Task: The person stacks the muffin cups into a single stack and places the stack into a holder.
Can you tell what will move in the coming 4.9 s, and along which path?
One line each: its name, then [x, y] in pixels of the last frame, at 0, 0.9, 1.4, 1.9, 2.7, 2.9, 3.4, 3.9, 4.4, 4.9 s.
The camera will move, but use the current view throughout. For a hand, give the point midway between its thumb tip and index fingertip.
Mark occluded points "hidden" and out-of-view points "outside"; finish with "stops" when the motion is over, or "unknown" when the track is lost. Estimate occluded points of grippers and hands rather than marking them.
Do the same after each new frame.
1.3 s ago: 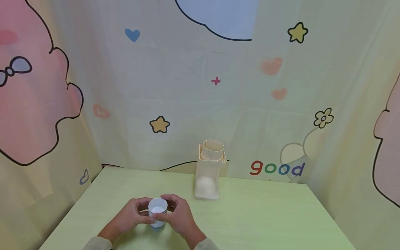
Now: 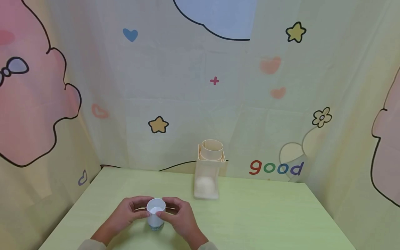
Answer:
white muffin cup with blue-green pattern: [156, 209] [156, 211] [156, 210] [156, 211] [162, 209] [165, 206] [171, 200] [179, 189] [188, 178] [195, 169]
white muffin cup with blue-green pattern: [156, 215] [156, 217] [156, 217] [156, 216] [161, 215] [164, 212] [171, 205] [179, 194] [187, 184] [194, 174]
left hand: [158, 200] [160, 202] [160, 202] [159, 201] [164, 199] [167, 197] [173, 191] [181, 181] [188, 171] [194, 161]
right hand: [164, 200] [164, 201] [165, 201] [165, 203] [170, 201] [173, 199] [180, 192] [187, 183] [195, 172] [202, 162]

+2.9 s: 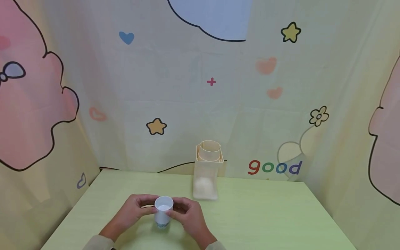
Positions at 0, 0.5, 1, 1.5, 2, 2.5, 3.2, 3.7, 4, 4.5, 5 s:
white muffin cup with blue-green pattern: [164, 208] [170, 201] [178, 190] [186, 179] [193, 170] [200, 157] [212, 137] [214, 132] [213, 132] [213, 135] [211, 138]
white muffin cup with blue-green pattern: [163, 213] [169, 206] [177, 195] [185, 185] [192, 175] [200, 163] [211, 143] [213, 137] [213, 138] [212, 141] [211, 144]
left hand: [165, 199] [172, 192] [179, 182] [186, 172] [192, 162] [199, 151] [211, 132] [213, 127] [212, 127] [212, 131] [210, 135]
right hand: [171, 200] [178, 194] [186, 184] [193, 173] [199, 163] [206, 152] [218, 133] [220, 128] [219, 129] [218, 132] [216, 136]

